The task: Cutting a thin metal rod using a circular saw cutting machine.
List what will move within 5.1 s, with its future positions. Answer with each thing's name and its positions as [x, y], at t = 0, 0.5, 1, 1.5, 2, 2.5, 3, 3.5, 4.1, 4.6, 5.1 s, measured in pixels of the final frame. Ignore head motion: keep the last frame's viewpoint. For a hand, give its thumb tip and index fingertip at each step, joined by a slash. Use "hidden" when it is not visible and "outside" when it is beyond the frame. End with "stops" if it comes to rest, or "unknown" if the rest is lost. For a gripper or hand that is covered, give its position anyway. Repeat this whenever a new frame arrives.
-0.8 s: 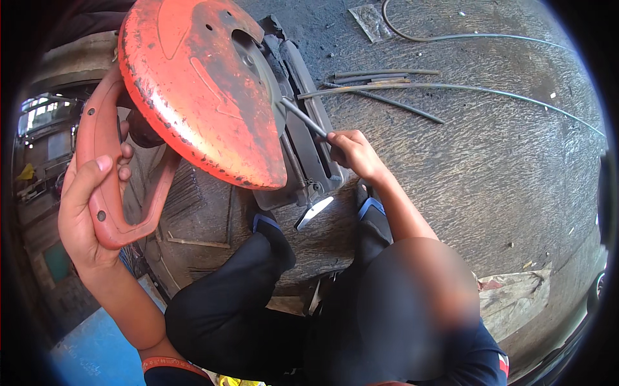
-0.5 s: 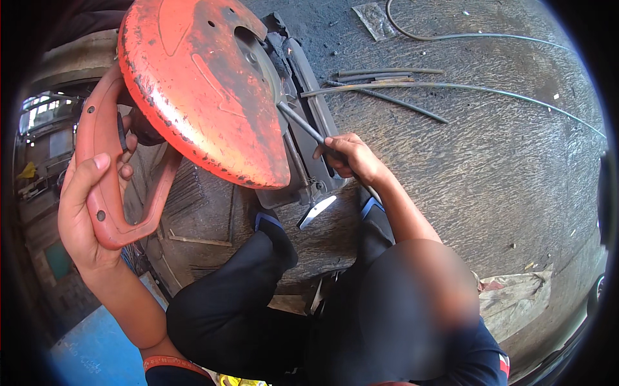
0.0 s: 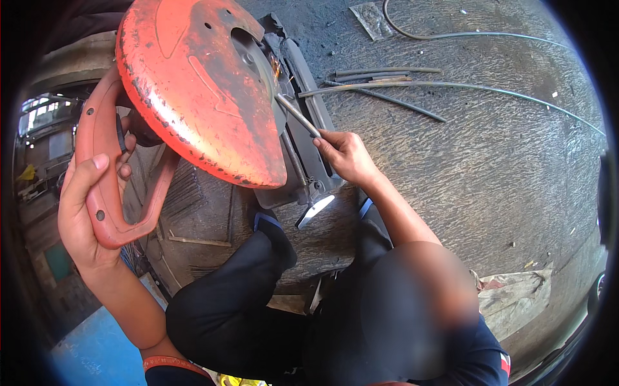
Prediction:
short dark metal rod: [334, 152] [337, 142] [336, 150] [368, 76] [372, 57] [371, 65] [371, 62] [378, 75] [397, 181] [50, 280] [44, 253]
red circular chop saw: [196, 106] [197, 107] [196, 106] [195, 109] [195, 107] [194, 109] [193, 111] [196, 111] [182, 102] [163, 107] [163, 107]
left hand: [97, 156]/[109, 120] [99, 158]/[111, 121] [97, 158]/[111, 120] [100, 159]/[112, 123] [99, 157]/[109, 123] [99, 160]/[112, 128] [98, 158]/[108, 126] [102, 155]/[113, 116] [104, 131]/[103, 114] [85, 298]/[80, 286] [40, 243]/[46, 222]
right hand: [317, 143]/[320, 148] [325, 135]/[320, 136] [325, 140]/[322, 147] [343, 87]/[337, 78] [349, 77]/[330, 68] [352, 77]/[333, 68] [352, 78]/[330, 68] [357, 94]/[344, 86] [378, 188]/[373, 154] unknown

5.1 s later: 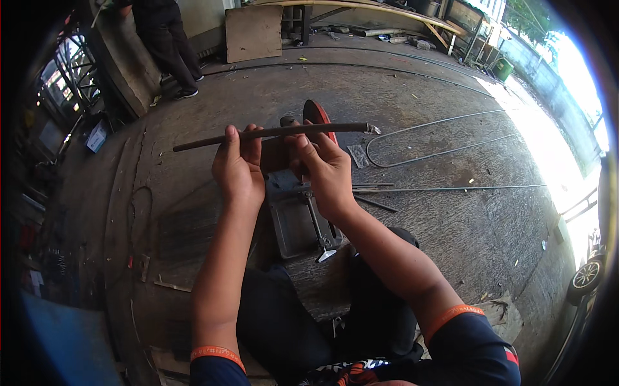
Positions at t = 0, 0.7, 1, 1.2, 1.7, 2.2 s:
short dark metal rod: [275, 132] [284, 135] [289, 132] [291, 133] [282, 134] [174, 206]
left hand: [229, 127]/[239, 128] [248, 129]/[257, 130] [264, 130]/[269, 128] [268, 131]/[273, 129] [275, 130]/[280, 131] [173, 202]/[183, 201]
right hand: [302, 138]/[294, 131] [304, 135]/[297, 133] [314, 130]/[309, 130] [316, 128]/[311, 131] [325, 122]/[315, 128] [195, 202]/[191, 192]

